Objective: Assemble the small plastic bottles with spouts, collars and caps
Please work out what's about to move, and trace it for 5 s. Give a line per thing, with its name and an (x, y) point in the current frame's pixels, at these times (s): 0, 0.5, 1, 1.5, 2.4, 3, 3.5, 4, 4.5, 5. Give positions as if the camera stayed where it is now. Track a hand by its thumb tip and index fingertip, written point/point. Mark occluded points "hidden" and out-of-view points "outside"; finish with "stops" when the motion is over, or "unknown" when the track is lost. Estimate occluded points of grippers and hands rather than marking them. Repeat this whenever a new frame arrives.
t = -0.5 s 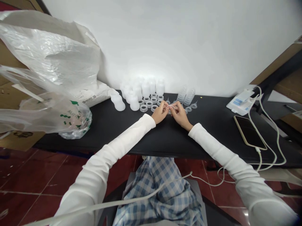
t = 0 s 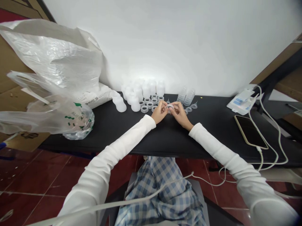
frosted white plastic bottle: (134, 102) (134, 102) (134, 102) (134, 102) (161, 107) (161, 108) (161, 109) stops
left hand: (171, 109)/(166, 106) (167, 111)/(165, 104) (170, 113)/(167, 103) (144, 100)/(132, 92) (160, 110)/(165, 102) (159, 111)/(165, 103) (161, 112)/(166, 103) (161, 113)/(167, 106) stops
right hand: (170, 108)/(172, 106) (170, 107)/(170, 106) (169, 108)/(169, 106) (172, 105)/(173, 102) (171, 107)/(170, 103) (172, 111)/(167, 112) (172, 110)/(167, 111) (171, 110)/(169, 104) (167, 115)/(168, 107) (170, 110)/(171, 113)

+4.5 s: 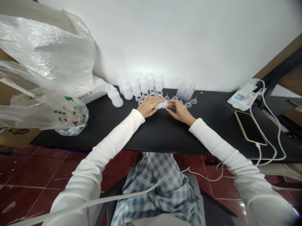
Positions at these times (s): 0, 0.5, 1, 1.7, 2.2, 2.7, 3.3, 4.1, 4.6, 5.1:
left hand: (158, 107)/(165, 100) (158, 108)/(166, 101) (159, 110)/(166, 101) (158, 109)/(164, 101) (161, 112)/(165, 101) (162, 111)/(167, 101) (163, 110)/(164, 99) (164, 110)/(164, 99) (164, 111)/(165, 100) (162, 107)/(161, 97)
right hand: (166, 110)/(167, 102) (169, 106)/(170, 109) (166, 109)/(166, 102) (166, 109)/(171, 109) (165, 110)/(166, 102) (168, 103)/(171, 108) (168, 107)/(168, 100) (196, 89)/(191, 84) (193, 90)/(194, 82) (184, 95)/(197, 83)

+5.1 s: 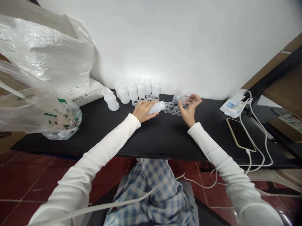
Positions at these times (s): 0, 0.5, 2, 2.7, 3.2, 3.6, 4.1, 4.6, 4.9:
translucent screw collar: (163, 105) (163, 109) (165, 110) (166, 112) (166, 110) (167, 112) (166, 110) (168, 112) (166, 105)
clear pointed spout: (167, 105) (167, 109) (169, 110) (170, 111) (170, 109) (170, 109) (169, 109) (171, 112) (171, 104)
clear plastic cap: (184, 99) (170, 110) (169, 110) (171, 111) (171, 109) (171, 111) (171, 109) (172, 111) (172, 104)
left hand: (158, 112)/(157, 102) (156, 113)/(159, 103) (160, 117)/(161, 104) (159, 115)/(164, 107) (160, 117)/(162, 105) (159, 116)/(164, 107) (160, 118)/(161, 105) (162, 117)/(164, 107) (161, 114)/(160, 100)
right hand: (180, 101)/(192, 91) (165, 113)/(167, 105) (170, 109)/(167, 106) (172, 106)/(169, 110) (172, 108)/(167, 106) (169, 106)/(168, 112) (168, 109)/(167, 107) (173, 107)/(175, 114) (165, 113)/(166, 107)

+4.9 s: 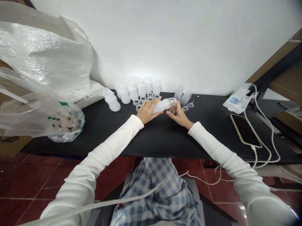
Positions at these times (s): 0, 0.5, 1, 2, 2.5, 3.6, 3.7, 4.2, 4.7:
frosted white plastic bottle: (159, 107) (185, 100) (207, 97) (204, 96) stops
translucent screw collar: (168, 104) (198, 94) (214, 90) (210, 89) stops
clear pointed spout: (172, 102) (205, 93) (217, 86) (213, 85) stops
clear plastic cap: (173, 102) (207, 93) (219, 85) (215, 84) stops
translucent screw collar: hidden hidden (154, 107) (156, 108) (157, 106) (161, 109) stops
clear pointed spout: (191, 105) (191, 105) (191, 105) (190, 104) (199, 98) (162, 108) stops
left hand: (163, 113)/(161, 99) (163, 115)/(164, 103) (155, 108)/(152, 103) (155, 110)/(155, 108) (155, 103)/(157, 106) (160, 105)/(160, 104) (161, 105)/(160, 104) (163, 110)/(160, 105) (163, 110)/(157, 106)
right hand: (166, 112)/(167, 105) (193, 97)/(201, 85) (203, 95)/(213, 91) (190, 103)/(189, 103) (197, 98)/(196, 94) (163, 107)/(160, 107) (163, 107)/(161, 106) (163, 107)/(166, 103) (159, 110)/(162, 107)

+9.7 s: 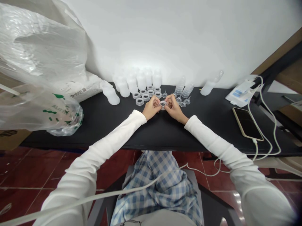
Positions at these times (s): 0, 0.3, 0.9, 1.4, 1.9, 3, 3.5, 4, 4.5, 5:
translucent screw collar: (163, 104) (163, 103) (163, 104) (160, 103) (164, 97) (164, 97) (161, 100) (162, 103) stops
clear pointed spout: (163, 104) (163, 102) (163, 103) (161, 101) (167, 97) (168, 98) (165, 100) (166, 103) stops
frosted white plastic bottle: (111, 95) (111, 95) (111, 95) (111, 95) (111, 95) (148, 95) (152, 99) (153, 102) stops
left hand: (165, 106)/(158, 104) (165, 103)/(159, 102) (165, 104)/(160, 104) (163, 102)/(159, 99) (133, 89)/(125, 77) (146, 97)/(150, 88) (148, 103)/(158, 94) (150, 105)/(161, 97) stops
right hand: (160, 105)/(165, 102) (162, 103)/(166, 101) (161, 103)/(165, 102) (163, 102)/(164, 99) (166, 98)/(169, 96) (168, 98)/(168, 96) (165, 103)/(162, 102) (166, 102)/(166, 106) (162, 107)/(161, 99) (162, 108)/(162, 98)

